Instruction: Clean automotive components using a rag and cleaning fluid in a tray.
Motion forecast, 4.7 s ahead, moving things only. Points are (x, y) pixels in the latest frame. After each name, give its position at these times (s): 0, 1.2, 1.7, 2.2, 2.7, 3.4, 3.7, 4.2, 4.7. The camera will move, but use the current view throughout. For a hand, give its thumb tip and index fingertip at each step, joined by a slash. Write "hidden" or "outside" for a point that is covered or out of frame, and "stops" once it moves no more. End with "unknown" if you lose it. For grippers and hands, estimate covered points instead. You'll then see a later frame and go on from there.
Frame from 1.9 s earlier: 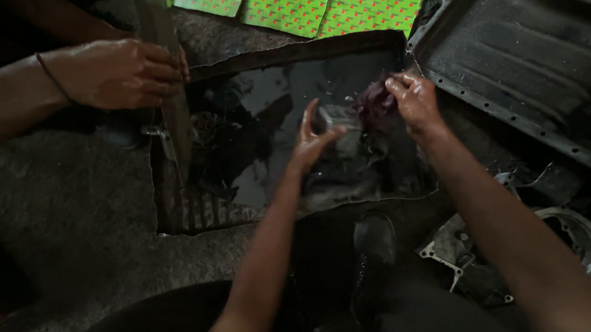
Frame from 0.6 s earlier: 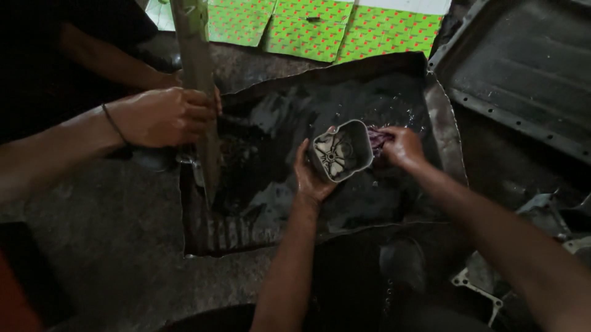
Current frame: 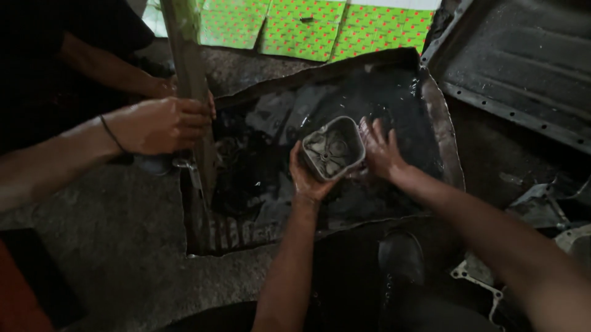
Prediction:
square metal valve cover: (332, 148) (336, 155) (355, 163) (367, 181) (376, 172) (378, 163) stops
purple rag: (366, 138) (385, 127) (377, 144) hidden hidden hidden hidden hidden hidden
left hand: (296, 142)/(323, 131) (299, 144)/(331, 130) (326, 148)/(350, 146) (353, 149)/(366, 149) (359, 148)/(367, 143) (374, 156)/(367, 135) (361, 148)/(362, 132) (357, 149)/(355, 131) (379, 163)/(361, 132)
right hand: (354, 174)/(358, 129) (390, 127)/(388, 112) (363, 168)/(358, 150) (384, 187)/(374, 177) (396, 176)/(393, 162) (394, 183)/(386, 176) (394, 154)/(381, 153) (384, 161)/(379, 153) (388, 159)/(380, 171)

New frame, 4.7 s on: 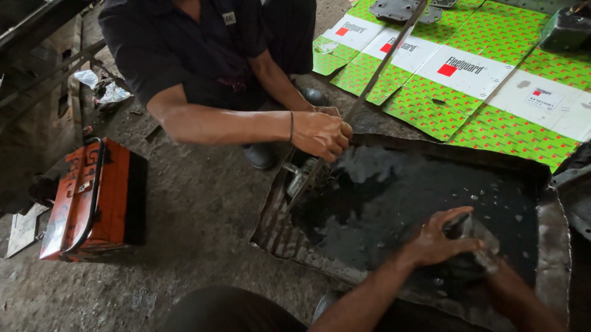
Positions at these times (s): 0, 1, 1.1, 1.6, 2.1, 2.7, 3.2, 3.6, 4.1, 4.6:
square metal valve cover: (473, 242) (420, 200) (423, 203) (442, 223) (440, 227) (434, 208) (447, 216) (446, 215) (450, 222) (452, 234)
purple rag: hidden (470, 220) (466, 221) (469, 219) (469, 226) (494, 221) (465, 227) (472, 241) (476, 250) (477, 251)
left hand: (478, 246)/(466, 210) (393, 181)/(413, 182) (394, 183)/(415, 184) (412, 196)/(446, 193) (409, 192)/(442, 199) (404, 188)/(427, 191) (432, 203)/(439, 190) (430, 206)/(441, 183) (442, 228)/(436, 195) (460, 229)/(434, 214)
right hand: (474, 249)/(459, 257) (477, 221)/(470, 208) (474, 223)/(472, 213) (436, 240)/(456, 210) (441, 248)/(457, 217) (503, 206)/(497, 209) (452, 228)/(445, 219) (481, 222)/(466, 217) (470, 225)/(458, 231) (477, 235)/(468, 243)

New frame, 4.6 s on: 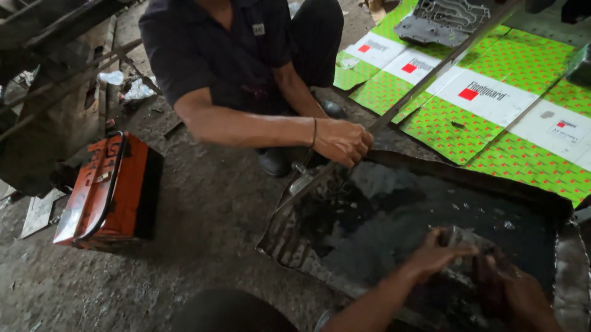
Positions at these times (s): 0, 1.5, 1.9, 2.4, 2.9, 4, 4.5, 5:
square metal valve cover: (464, 255) (445, 239) (451, 240) (455, 245) (448, 247) (458, 257) (460, 261) (462, 255)
purple rag: (489, 275) (477, 242) (488, 239) (509, 257) (463, 250) (499, 267) (489, 267) (483, 262)
left hand: (472, 250)/(446, 232) (448, 252)/(438, 209) (445, 264)/(443, 214) (449, 269)/(448, 217) (465, 278)/(463, 227) (457, 261)/(450, 226) (455, 267)/(465, 240) (452, 241)/(455, 239)
right hand: (491, 257)/(481, 266) (452, 273)/(456, 255) (460, 273)/(471, 238) (517, 243)/(512, 240) (450, 250)/(460, 233) (516, 253)/(503, 255) (469, 266)/(471, 256) (478, 277)/(490, 277)

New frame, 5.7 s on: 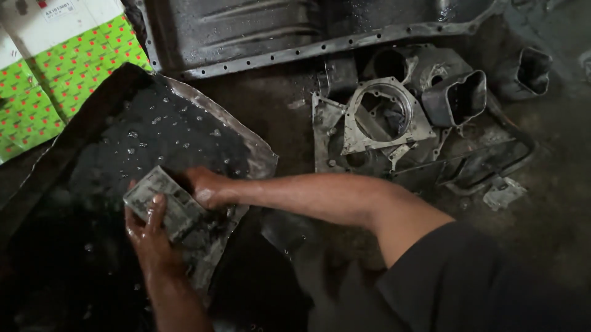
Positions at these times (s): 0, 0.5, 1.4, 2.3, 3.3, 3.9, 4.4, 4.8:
square metal valve cover: (166, 205) (167, 208) (171, 211) (182, 209) (169, 212) (168, 213) (162, 203) (155, 206)
purple rag: (185, 182) (190, 180) (205, 193) hidden (227, 166) (232, 175) (216, 165) (216, 165)
left hand: (162, 196)/(138, 182) (168, 205)/(131, 180) (139, 201)/(159, 192) (162, 199)/(167, 189) (127, 226)/(147, 208) (116, 232)/(140, 204) (88, 234)/(111, 194) (133, 222)/(125, 198)
right hand: (178, 208)/(172, 190) (186, 204)/(170, 194) (196, 218)/(166, 216) (198, 202)/(200, 196) (223, 175)/(218, 164) (188, 178)/(194, 173) (196, 188)/(167, 166) (177, 211)/(136, 185)

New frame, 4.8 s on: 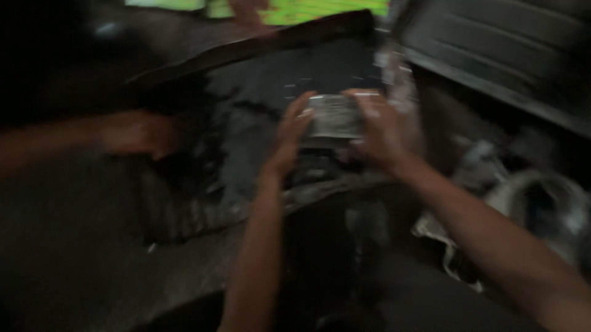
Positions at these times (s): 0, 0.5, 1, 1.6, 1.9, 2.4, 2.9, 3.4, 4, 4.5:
square metal valve cover: (332, 118) (360, 148) (369, 142) (363, 145) (355, 143) (315, 142) (303, 143) (315, 152) (314, 147) (314, 154)
purple rag: (348, 154) (348, 154) (348, 154) (348, 154) (348, 154) (348, 154) (348, 154) (353, 137) (373, 105) (336, 111)
ring-shaped metal seal housing: (537, 212) (537, 212) (537, 212) (564, 205) (555, 178) (374, 80) (256, 32) (186, 101) stops
left hand: (309, 116)/(311, 95) (323, 132)/(317, 120) (329, 128)/(322, 112) (331, 135)/(320, 110) (333, 136)/(317, 107) (340, 141)/(307, 110) (330, 147)/(303, 113) (312, 139)/(297, 118) (299, 139)/(296, 148) (304, 145)/(302, 143)
right hand: (344, 135)/(346, 94) (386, 142)/(396, 119) (514, 191)/(550, 197) (503, 189)/(527, 200) (536, 185)/(544, 190) (397, 119)/(385, 102) (292, 43)/(290, 54) (352, 165)/(334, 129) (375, 104)/(385, 96) (343, 121)/(340, 87)

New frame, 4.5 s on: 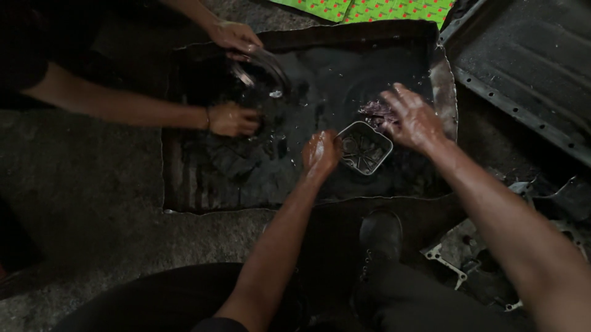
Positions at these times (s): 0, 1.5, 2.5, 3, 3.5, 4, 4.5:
square metal valve cover: (364, 148) (337, 153) (337, 153) (337, 153) (337, 153) (341, 136) (327, 144)
purple rag: (380, 113) (368, 129) (387, 129) (379, 130) (385, 115) (399, 105) (350, 119)
left hand: (339, 141)/(337, 139) (345, 111)/(360, 112) (393, 125)/(383, 115) (374, 115)/(366, 126) (364, 147)/(330, 112) (359, 160)/(332, 106) (360, 163)/(367, 159)
right hand: (382, 125)/(385, 91) (359, 104)/(359, 106) (391, 109)/(361, 117) (380, 115)/(356, 118) (376, 106)/(377, 99) (386, 115)/(401, 94) (354, 134)/(329, 122)

